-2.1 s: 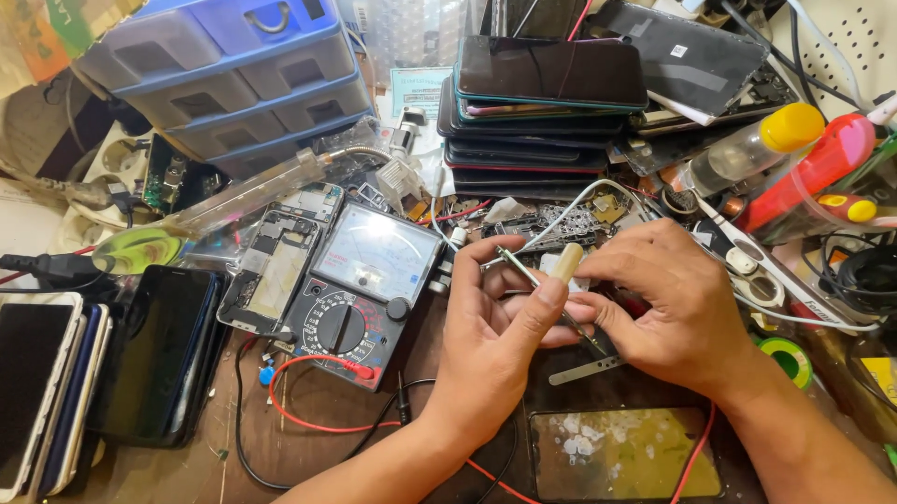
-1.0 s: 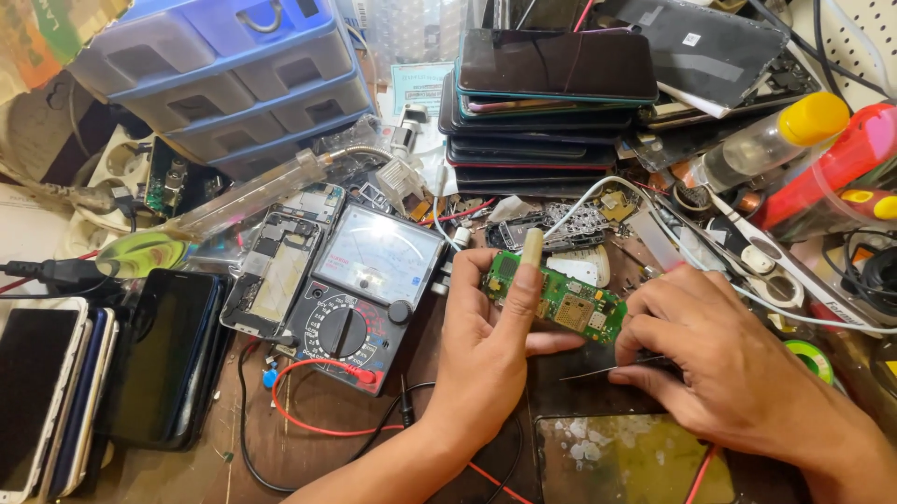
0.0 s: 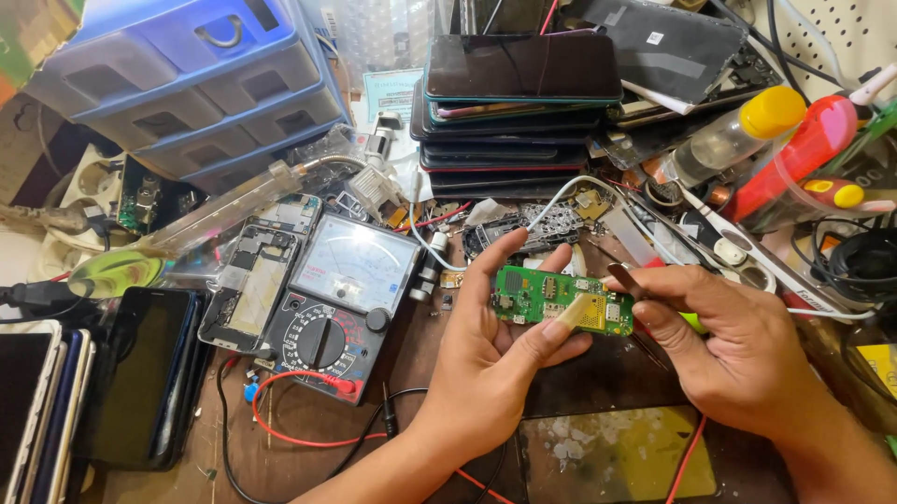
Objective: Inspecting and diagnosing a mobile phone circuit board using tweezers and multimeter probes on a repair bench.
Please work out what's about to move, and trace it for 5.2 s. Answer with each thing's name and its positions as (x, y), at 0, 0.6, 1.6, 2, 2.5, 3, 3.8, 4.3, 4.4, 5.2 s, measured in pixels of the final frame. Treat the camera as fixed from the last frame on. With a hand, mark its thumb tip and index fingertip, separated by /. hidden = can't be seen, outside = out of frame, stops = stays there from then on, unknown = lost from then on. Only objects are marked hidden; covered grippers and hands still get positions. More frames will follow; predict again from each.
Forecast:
green phone circuit board: (563, 301) (557, 298) (544, 295) (534, 294) (535, 295) (533, 298) (540, 302) (546, 300) stops
flat steel tweezers with perforated grip: (634, 287) (748, 266) (776, 351) (763, 364) (745, 364) (741, 389) (751, 356) (756, 348) (763, 341) (752, 333)
small metal shield cover: (590, 311) (585, 307) (569, 302) (566, 301) (567, 305) (565, 305) (570, 310) stops
left hand: (560, 321)/(528, 240) (554, 313)/(537, 265) (533, 293)/(522, 265) (528, 294)/(526, 271) (531, 296)/(531, 275) (530, 298)/(528, 283) (539, 299)/(529, 281) (537, 300)/(527, 270) (539, 300)/(527, 273) (532, 298)/(538, 271)
right hand: (640, 312)/(621, 283) (732, 276)/(709, 279) (683, 338)/(705, 324) (668, 349)/(611, 314) (656, 345)/(604, 315) (664, 369)/(652, 352) (682, 349)/(636, 344) (704, 335)/(633, 313) (708, 329)/(641, 304) (681, 321)/(640, 318)

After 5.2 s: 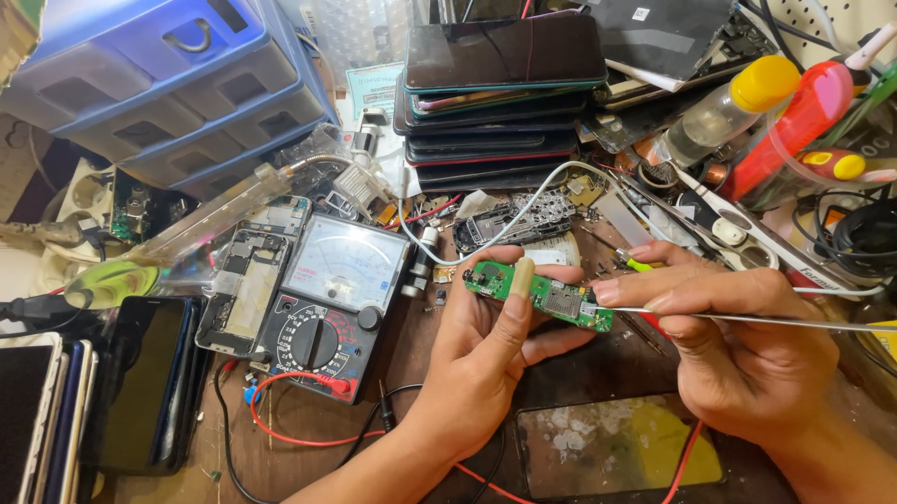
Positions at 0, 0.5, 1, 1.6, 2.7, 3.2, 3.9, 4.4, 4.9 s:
green phone circuit board: (538, 295) (539, 297) (529, 294) (529, 295) (532, 301) (531, 300) (521, 297) stops
flat steel tweezers with perforated grip: (743, 318) (741, 337) (739, 386) (741, 375) (739, 363) (738, 365) (705, 424) (724, 389) (671, 434)
left hand: (519, 291)/(527, 263) (522, 296)/(527, 261) (525, 291)/(517, 275) (522, 291)/(519, 279) (533, 298)/(520, 285) (531, 299)/(521, 285) (525, 298)/(519, 288) (528, 296)/(516, 282) (521, 295)/(510, 285)
right hand: (671, 308)/(631, 306) (675, 332)/(676, 320) (646, 353)/(627, 334) (650, 347)/(629, 329) (664, 349)/(611, 315) (668, 351)/(638, 321) (622, 373)/(612, 352) (648, 362)/(627, 339) (607, 375)/(600, 353)

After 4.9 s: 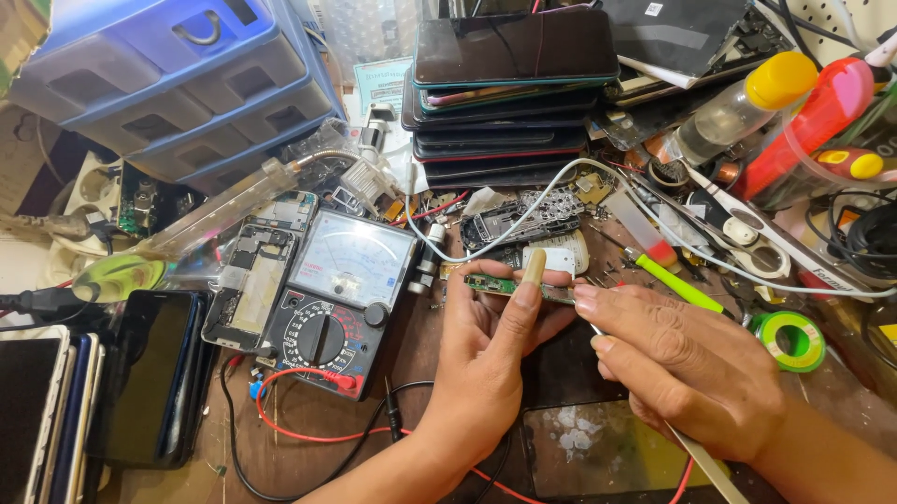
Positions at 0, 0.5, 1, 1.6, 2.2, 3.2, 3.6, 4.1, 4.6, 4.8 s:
green phone circuit board: (521, 290) (525, 289) (530, 290) (528, 289) (523, 289) (566, 304) (491, 265) (484, 268) (506, 270) (544, 292)
flat steel tweezers with perforated grip: (676, 431) (730, 358) (744, 367) (745, 365) (713, 408) (785, 307) (769, 283) (661, 305) (752, 260) (715, 264)
small metal shield cover: (556, 293) (561, 293) (564, 295) (564, 296) (561, 296) (610, 283) (606, 247) (582, 276) (562, 302) (562, 302)
left hand: (525, 291)/(514, 280) (526, 288)/(518, 274) (526, 289)/(525, 275) (529, 291)/(526, 273) (532, 288)/(520, 273) (558, 310)/(548, 270) (473, 271)/(465, 236) (473, 277)/(459, 242) (502, 276)/(482, 246) (542, 308)/(522, 265)
right hand: (611, 371)/(604, 349) (653, 339)/(632, 307) (658, 345)/(621, 320) (661, 344)/(642, 316) (636, 365)/(614, 339) (714, 295)/(703, 284) (691, 261)/(678, 257) (598, 286)/(575, 271) (687, 238)/(659, 229) (674, 267)/(632, 253)

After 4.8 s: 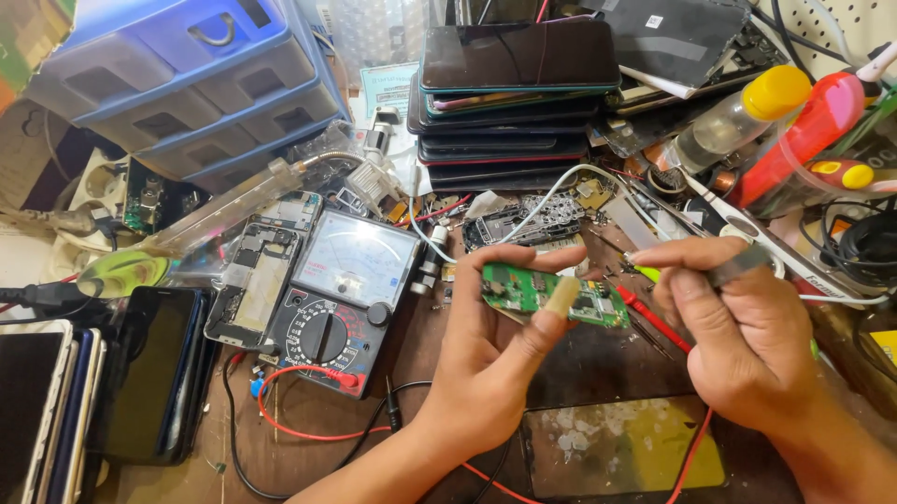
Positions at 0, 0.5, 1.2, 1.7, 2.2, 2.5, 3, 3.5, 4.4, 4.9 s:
green phone circuit board: (555, 295) (573, 322) (574, 313) (589, 324) (603, 326) (595, 351) (574, 358) stops
flat steel tweezers with perforated grip: (722, 272) (645, 326) (654, 346) (616, 315) (631, 316) (606, 348) (588, 363) (582, 363) (632, 327) (666, 268)
left hand: (553, 311)/(533, 268) (590, 353)/(568, 295) (580, 331)/(565, 276) (583, 346)/(577, 302) (612, 387)/(595, 293) (569, 401)/(542, 315) (554, 405)/(545, 342) (562, 404)/(557, 337) (575, 402)/(559, 332) (569, 399)/(552, 333)
right hand: (681, 274)/(639, 259) (601, 366)/(596, 306) (601, 360)/(591, 300) (581, 370)/(588, 299) (596, 365)/(605, 295) (595, 381)/(591, 322) (567, 385)/(574, 330) (562, 380)/(601, 350) (610, 388)/(605, 291) (700, 294)/(701, 276)

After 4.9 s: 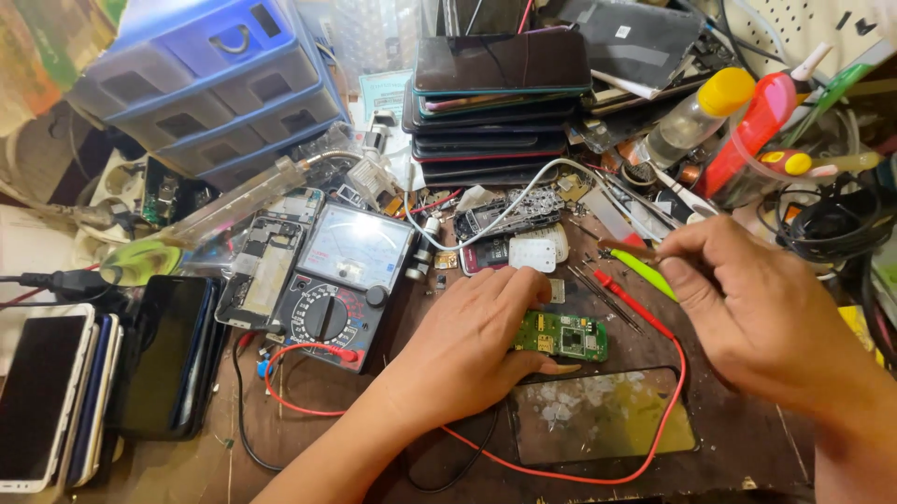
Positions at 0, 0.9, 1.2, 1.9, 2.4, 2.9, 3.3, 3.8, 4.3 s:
green phone circuit board: (554, 336) (534, 347) (530, 342) (527, 315) (532, 318) (535, 321) (533, 321) (537, 319) (533, 328)
flat steel tweezers with perforated grip: (638, 251) (580, 320) (579, 317) (620, 326) (606, 346) (623, 386) (604, 396) (601, 404) (625, 374)
left hand: (553, 371)/(536, 309) (539, 373)/(503, 336) (532, 365)/(499, 333) (520, 345)/(488, 308) (527, 353)/(489, 313) (537, 360)/(496, 317) (541, 355)/(499, 315) (535, 354)/(498, 318) (533, 360)/(501, 318)
right hand: (668, 272)/(669, 257) (565, 307)/(561, 284) (569, 301)/(567, 285) (598, 329)/(594, 318) (586, 328)/(587, 317) (588, 383)/(578, 353) (574, 383)/(563, 348) (570, 386)/(552, 343) (589, 356)/(590, 333)

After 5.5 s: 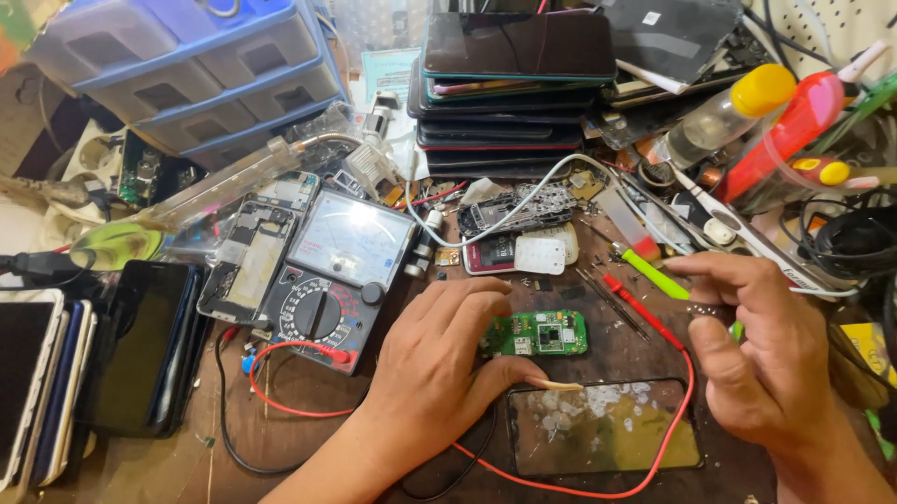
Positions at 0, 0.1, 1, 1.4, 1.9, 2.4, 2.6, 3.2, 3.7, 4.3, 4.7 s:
green phone circuit board: (533, 333) (549, 349) stops
flat steel tweezers with perforated grip: (708, 311) (753, 301) (720, 330) (709, 337) (681, 311) (681, 311) (681, 311) (681, 311) (681, 311) (681, 311) hidden
translucent tube with red end: (626, 224) (626, 224) (626, 224) (626, 224) (626, 224) (626, 224) (626, 224) (626, 224) (622, 221) (525, 389) (515, 396)
white cable: (580, 157) (580, 157) (580, 157) (580, 157) (580, 157) (580, 157) (640, 163) (607, 164) stops
pointed metal tweezers: hidden hidden (679, 221) (679, 221) (679, 221) (678, 221) (708, 220) (674, 217) hidden hidden hidden
left hand: (549, 369)/(505, 315) (540, 361)/(506, 311) (510, 339)/(494, 316) (504, 330)/(488, 312) (485, 320)/(471, 306) (495, 325)/(479, 307) (499, 326)/(484, 309) (520, 333)/(498, 312) (533, 341)/(503, 332) (569, 394)/(584, 333) (553, 394)/(553, 356)
right hand: (706, 323)/(684, 268) (729, 300)/(714, 273) (680, 312)/(683, 300) (683, 325)/(683, 310) (727, 269)/(722, 267) (729, 271)/(703, 248) (745, 276)/(738, 229) (677, 265)/(682, 250) (621, 234)/(650, 234) (587, 363)/(593, 343) (645, 277)/(659, 268)

